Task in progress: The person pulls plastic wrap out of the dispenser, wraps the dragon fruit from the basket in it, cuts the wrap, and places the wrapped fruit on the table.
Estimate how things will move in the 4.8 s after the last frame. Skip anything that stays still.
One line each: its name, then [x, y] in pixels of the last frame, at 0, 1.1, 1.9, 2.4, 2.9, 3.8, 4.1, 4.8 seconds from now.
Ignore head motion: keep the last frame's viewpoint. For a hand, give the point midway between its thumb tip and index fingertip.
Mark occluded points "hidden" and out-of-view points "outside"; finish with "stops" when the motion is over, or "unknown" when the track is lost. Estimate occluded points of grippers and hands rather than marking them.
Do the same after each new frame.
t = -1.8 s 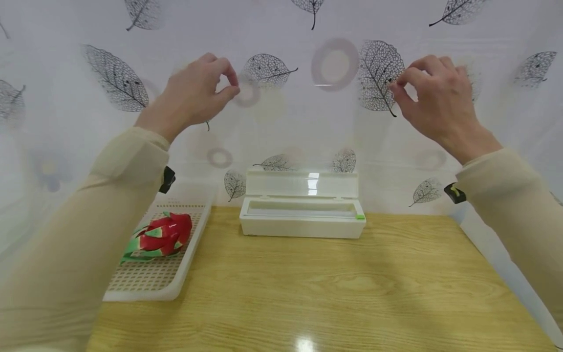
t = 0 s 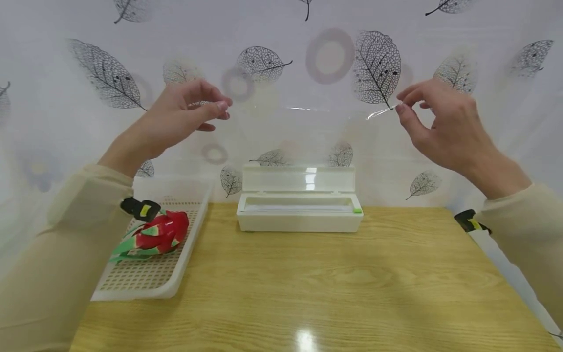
clear plastic wrap sheet: [308, 152] [312, 158] [310, 173] [311, 181] [308, 189] [307, 203] [306, 208] [307, 225]
left hand: [225, 107] [222, 120] [220, 141] [223, 152] [224, 157] [228, 175] [228, 176] [236, 194]
right hand: [403, 108] [414, 131] [419, 153] [410, 160] [402, 178] [400, 195] [396, 196] [382, 221]

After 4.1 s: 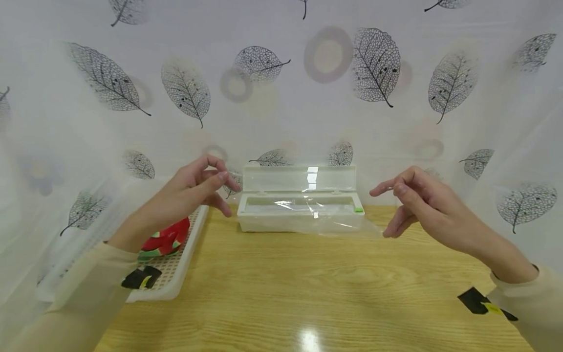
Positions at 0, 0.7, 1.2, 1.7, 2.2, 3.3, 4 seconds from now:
clear plastic wrap sheet: [305, 208] [306, 226] [306, 245] [306, 254] [306, 258] [308, 257] [309, 265]
left hand: [226, 177] [235, 195] [239, 228] [241, 243] [245, 253] [242, 258] [253, 279]
right hand: [396, 195] [382, 220] [369, 249] [364, 262] [364, 274] [385, 270] [381, 281]

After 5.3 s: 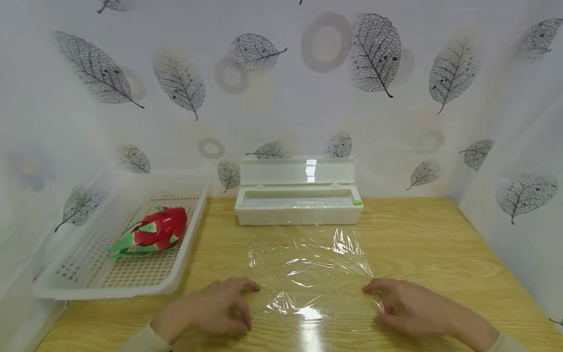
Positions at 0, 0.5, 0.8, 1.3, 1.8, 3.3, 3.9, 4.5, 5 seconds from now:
left hand: [247, 334] [246, 329] [240, 329] [248, 266] [248, 241] [246, 234] [244, 233] [250, 275] [257, 292]
right hand: [385, 325] [382, 326] [384, 330] [379, 286] [368, 245] [330, 307] [332, 317] [331, 315] [311, 314]

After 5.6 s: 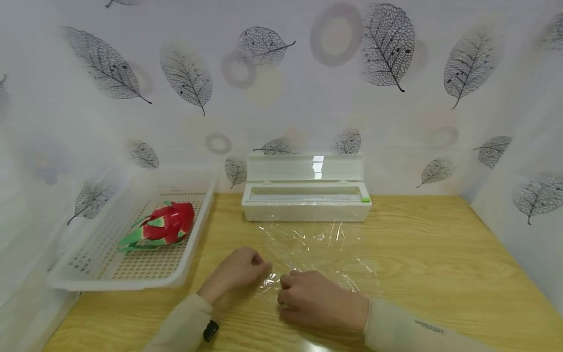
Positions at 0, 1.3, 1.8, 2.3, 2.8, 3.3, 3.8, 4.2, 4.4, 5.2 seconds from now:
left hand: [266, 270] [257, 271] [243, 274] [245, 274] [249, 269] [262, 296] [253, 324] [244, 329] [245, 322] [198, 211]
right hand: [287, 310] [279, 318] [275, 324] [284, 307] [321, 303] [372, 322] [387, 322] [393, 326] [383, 303] [353, 287]

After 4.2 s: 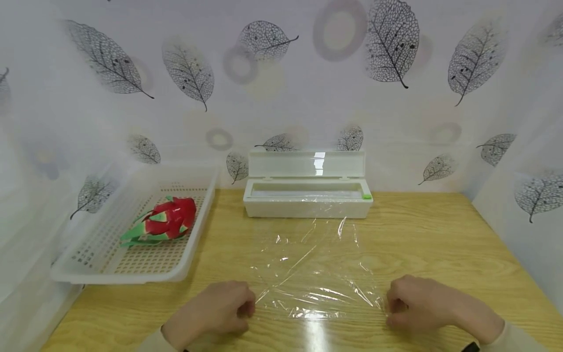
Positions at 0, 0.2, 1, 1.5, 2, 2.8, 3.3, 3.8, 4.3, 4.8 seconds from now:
left hand: [245, 324] [246, 317] [200, 207] [185, 187] [180, 187] [189, 206] [188, 214] [188, 217] [182, 207] [181, 208]
right hand: [394, 322] [384, 300] [354, 283] stops

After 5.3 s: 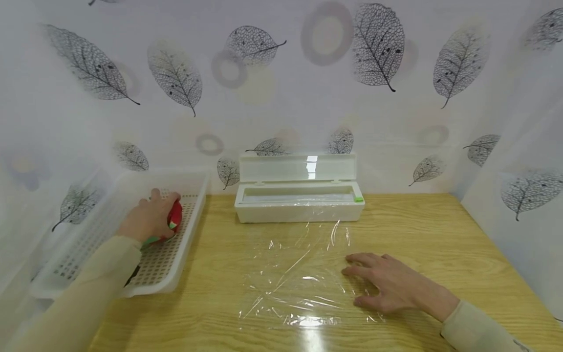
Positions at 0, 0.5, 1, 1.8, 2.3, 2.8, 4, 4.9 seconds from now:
red and green dragon fruit: [158, 219] [155, 216] [151, 209] [146, 205] [149, 205] [154, 206] [172, 209] [186, 217]
left hand: [176, 216] [174, 216] [171, 209] [160, 207] [163, 209] [165, 212] [181, 217] [194, 228]
right hand: [349, 287] [349, 288] [351, 289] [359, 291] stops

